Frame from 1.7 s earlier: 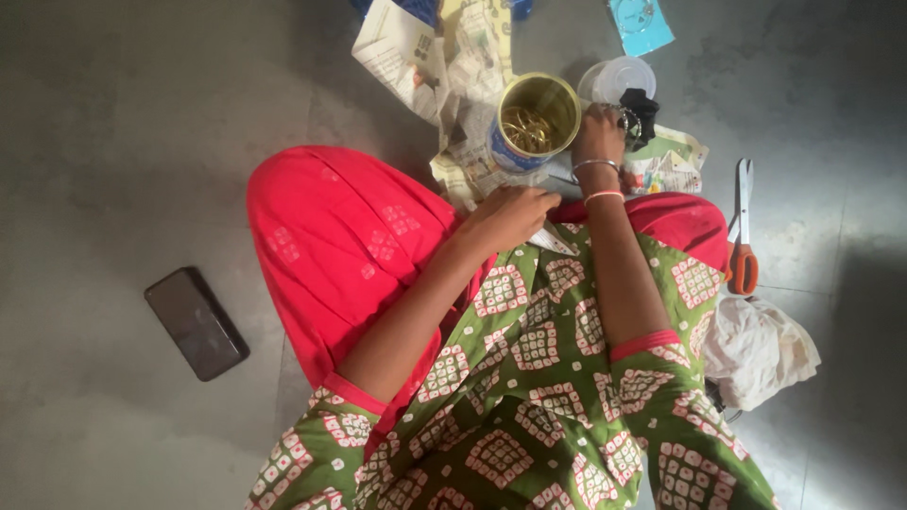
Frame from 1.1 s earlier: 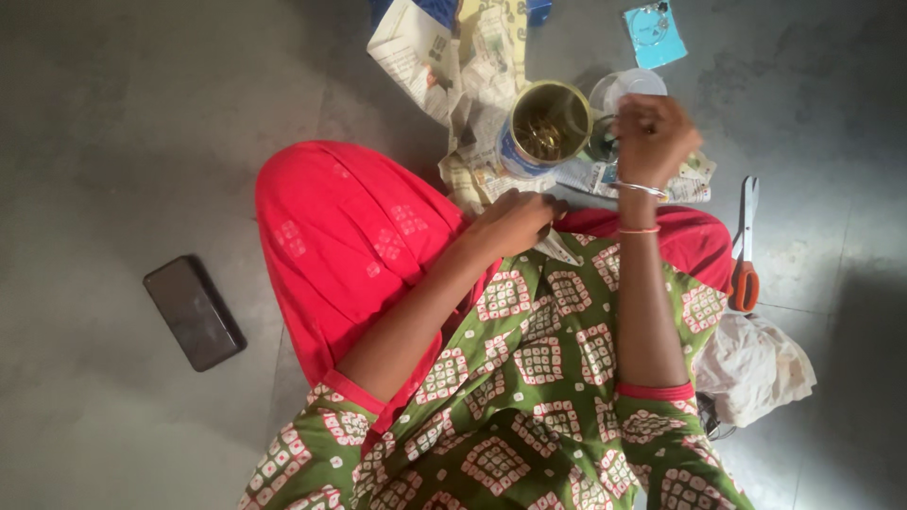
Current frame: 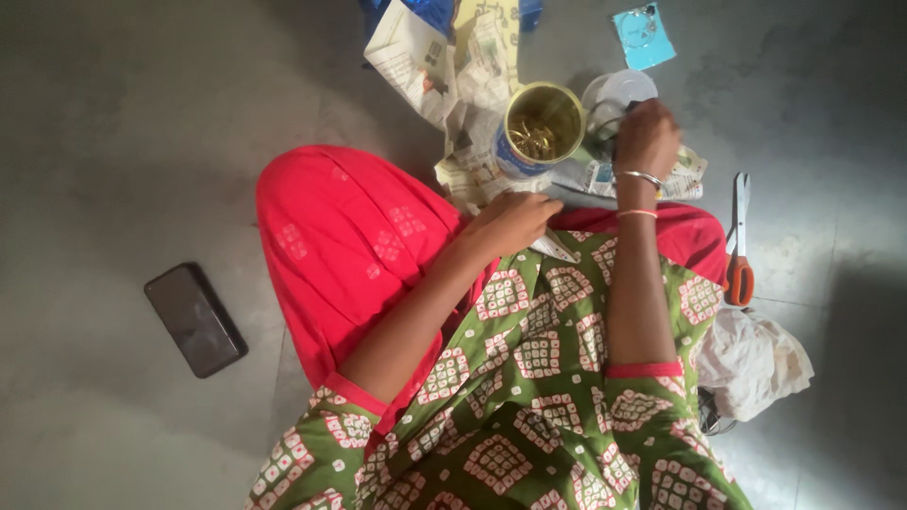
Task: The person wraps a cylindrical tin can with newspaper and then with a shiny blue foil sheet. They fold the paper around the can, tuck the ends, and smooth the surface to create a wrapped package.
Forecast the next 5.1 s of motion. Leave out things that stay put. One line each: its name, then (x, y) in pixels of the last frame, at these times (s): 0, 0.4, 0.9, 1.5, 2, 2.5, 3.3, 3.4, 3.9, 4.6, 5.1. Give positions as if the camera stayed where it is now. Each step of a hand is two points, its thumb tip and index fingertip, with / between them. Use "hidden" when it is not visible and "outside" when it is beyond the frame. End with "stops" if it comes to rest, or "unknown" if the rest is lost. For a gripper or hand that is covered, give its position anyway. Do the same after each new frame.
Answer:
black fabric accessory: (638, 125) (638, 125) (638, 125) hidden hidden (636, 128) (582, 95) (549, 112) stops
light blue jewellery packet: (643, 37) (643, 37) (643, 37) (643, 37) (643, 37) (643, 37) (643, 37) (643, 37) (643, 37) (643, 37) (653, 21)
left hand: (542, 220)/(551, 210) (535, 226)/(539, 218) (545, 219)/(552, 211) (544, 221)/(551, 213) (539, 227)/(544, 217) (544, 226)/(554, 211) (540, 226)/(558, 216) (539, 225)/(560, 215) (544, 215)/(549, 207) (545, 145)/(534, 118) (536, 141)/(519, 119)
right hand: (638, 108)/(641, 111) (605, 107)/(615, 103) (647, 126)/(653, 115) (604, 139)/(611, 120) (588, 119)/(596, 108) (629, 118)/(637, 108) (587, 117)/(594, 116) (564, 123)/(572, 120) (527, 150)/(531, 138) (648, 66)/(681, 48) (640, 56)/(693, 21)

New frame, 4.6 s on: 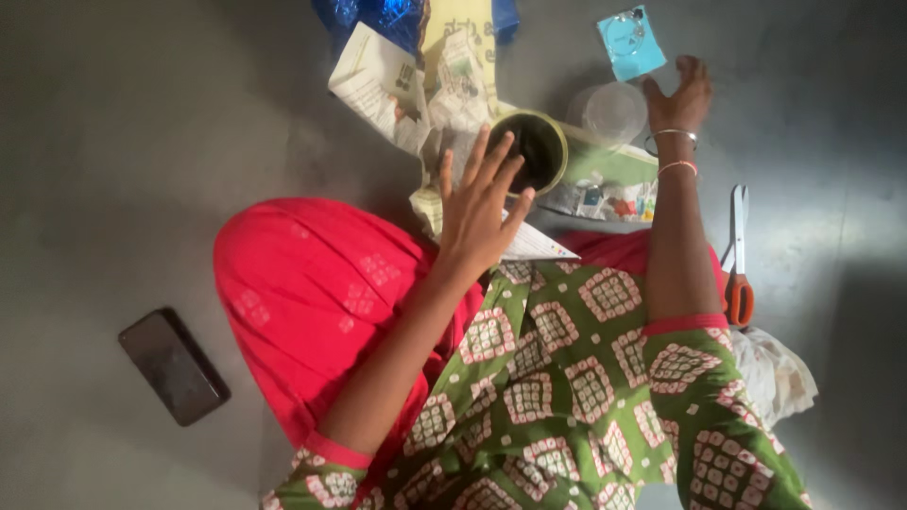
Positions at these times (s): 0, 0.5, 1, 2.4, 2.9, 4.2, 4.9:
light blue jewellery packet: (631, 44) (648, 38) (624, 26) (522, 167) stops
left hand: (530, 191)/(519, 159) (521, 184)/(503, 158) (519, 189)/(502, 168) (496, 182)/(482, 157) (500, 183)/(491, 149) (520, 200)/(508, 167) (517, 192)/(503, 155)
right hand: (643, 80)/(678, 61) (635, 66)/(692, 27) (655, 51)/(669, 37) (553, 149)/(575, 130) (574, 146)/(573, 132) (561, 179)/(552, 180) (614, 114)/(641, 93)

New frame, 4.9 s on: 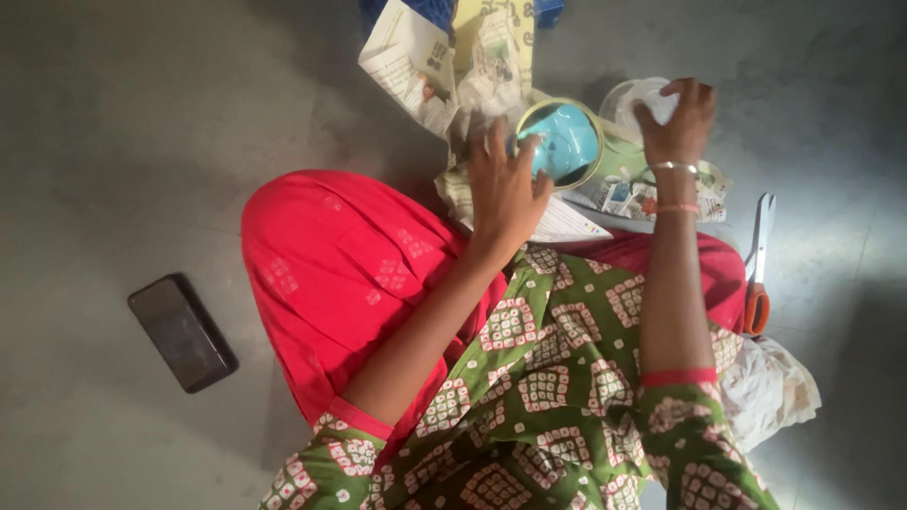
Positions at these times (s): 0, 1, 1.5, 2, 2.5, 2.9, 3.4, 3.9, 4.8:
blue-labelled tin can: (558, 144) (553, 145) (558, 146) (553, 151) (555, 151) (553, 149) (555, 154) (555, 152) (559, 163)
small clear plastic cup: (652, 108) (552, 143) (555, 141) (554, 147) (554, 147) (554, 147) (554, 147) hidden hidden
clear round plastic lid: (624, 111) (624, 111) (624, 111) (624, 111) (630, 129) (711, 118) (569, 153) (559, 150) (564, 160)
left hand: (543, 174)/(533, 135) (504, 137)/(499, 119) (519, 154)/(524, 124) (533, 154)/(522, 109) (505, 154)/(502, 134) (534, 201)/(500, 145) (534, 203)/(515, 135) (514, 146)/(519, 116) (568, 105)/(555, 116)
right hand: (640, 106)/(669, 86) (529, 169)/(565, 137) (541, 160)/(547, 162) (637, 121)/(646, 118) (608, 142)/(609, 142) (737, 137)/(734, 139) (603, 128)/(608, 128) (586, 120)/(594, 105) (582, 108)/(590, 119)

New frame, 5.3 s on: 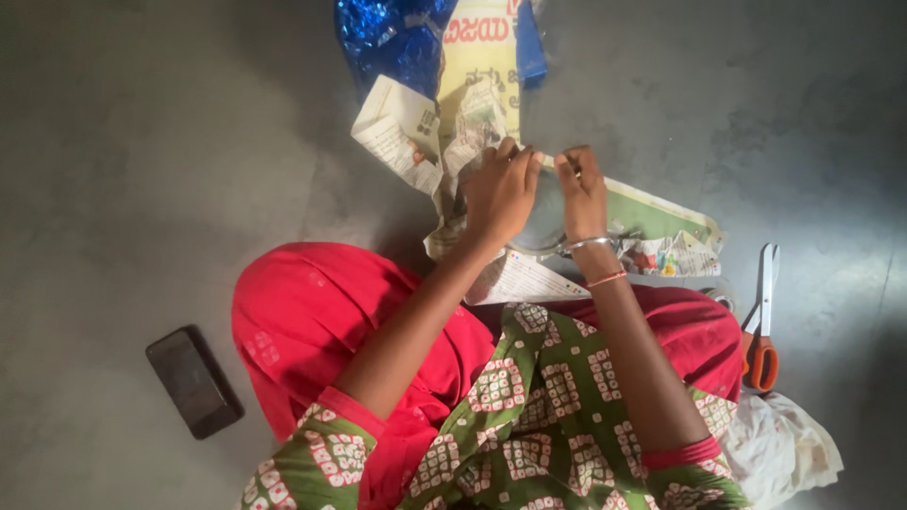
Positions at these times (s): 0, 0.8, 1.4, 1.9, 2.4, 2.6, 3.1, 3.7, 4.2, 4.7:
blue-labelled tin can: (544, 213) (535, 227) (541, 244) (558, 229) (573, 219) (571, 220) (579, 215) (554, 213) (551, 192) (549, 193)
clear round plastic lid: (544, 208) (537, 236) (551, 259) (587, 238) (633, 235) (631, 234) (643, 230) hidden hidden hidden
torn yellow and white newspaper: (459, 147) (459, 147) (464, 147) (470, 162) (482, 180) (480, 181) (482, 163) (486, 162) (492, 160) (492, 156)
left hand: (539, 158)/(532, 155) (527, 179)/(519, 173) (464, 189)/(456, 174) (456, 211)/(456, 181) (460, 200)/(463, 179) (452, 204)/(446, 170) (464, 188)/(463, 186) (487, 197)/(489, 194) (499, 164)/(482, 138) (518, 172)/(496, 152)
right hand: (560, 161)/(561, 166) (576, 192)/(579, 187) (509, 268)/(556, 236) (542, 237)/(602, 229) (615, 223)/(629, 224) (614, 223)/(623, 220) (629, 224)/(626, 217) (597, 205)/(599, 206) stops

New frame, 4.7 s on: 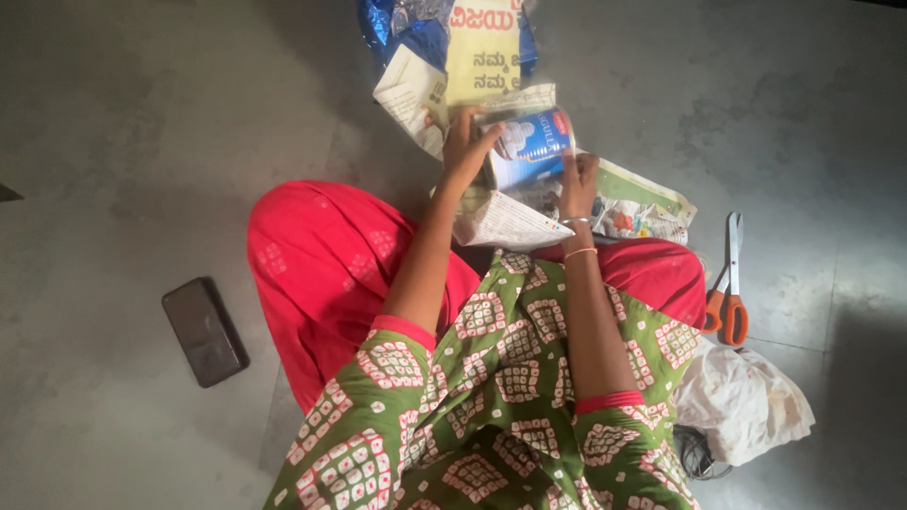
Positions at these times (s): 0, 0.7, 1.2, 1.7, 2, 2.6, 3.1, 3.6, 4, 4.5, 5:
blue-labelled tin can: (529, 149) (521, 139) (526, 145) (523, 159) (523, 162) (525, 169) (521, 172) (526, 168) (521, 172) (522, 161) (523, 157)
torn yellow and white newspaper: (478, 113) (462, 122) (466, 128) (466, 128) (466, 128) (466, 128) (478, 130) (482, 136) (493, 137) (490, 137) (485, 135)
left hand: (500, 126)/(482, 113) (516, 106)/(508, 106) (520, 183)/(530, 108) (519, 195)/(528, 123) (536, 195)/(532, 129) (511, 182)/(523, 138) (486, 157)/(481, 141) (459, 166)/(475, 142) (467, 169)/(478, 151) (469, 172)/(475, 149) (460, 157)/(463, 135)
right hand: (568, 152)/(573, 158) (561, 145)/(569, 162) (550, 186)/(572, 180) (559, 230)/(544, 223) (550, 201)/(550, 195) (528, 224)/(531, 133) (519, 189)/(526, 146) (522, 201)/(539, 137) (541, 168)/(533, 148) (538, 167)/(535, 145) (532, 167)/(534, 143)

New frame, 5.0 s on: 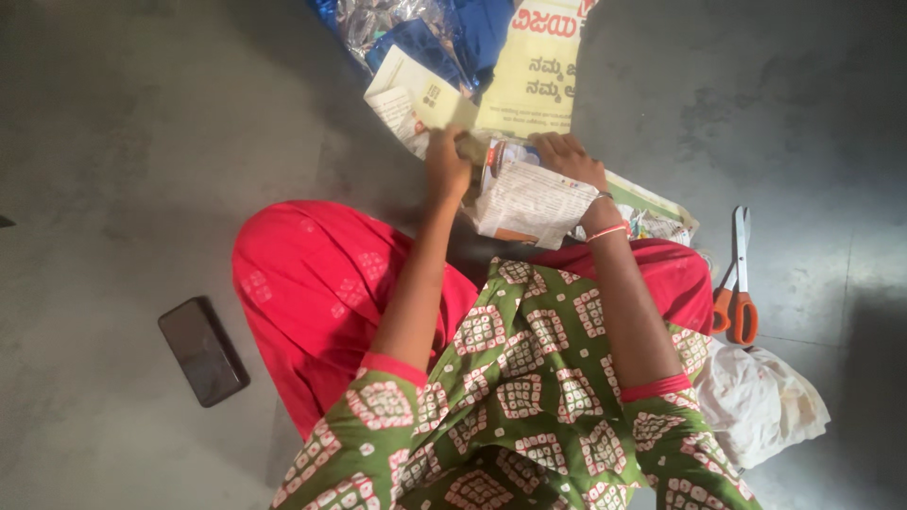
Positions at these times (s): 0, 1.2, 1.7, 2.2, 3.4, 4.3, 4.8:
blue-labelled tin can: (524, 156) (532, 174) (530, 179) (534, 172) (507, 162) stops
torn yellow and white newspaper: (485, 130) (494, 129) (488, 150) (488, 150) (476, 124) (474, 137) (474, 135)
left hand: (459, 155)/(461, 132) (491, 183)/(519, 136) (501, 325)/(521, 293) (492, 266)/(499, 264) (465, 189)/(461, 130) (458, 168)/(455, 163) (456, 175)/(453, 163)
right hand: (534, 167)/(535, 142) (527, 197)/(534, 144) (530, 215)/(540, 142) (533, 204)/(554, 144) (511, 188)/(544, 140) (517, 198)/(529, 132) (514, 202)/(525, 134)

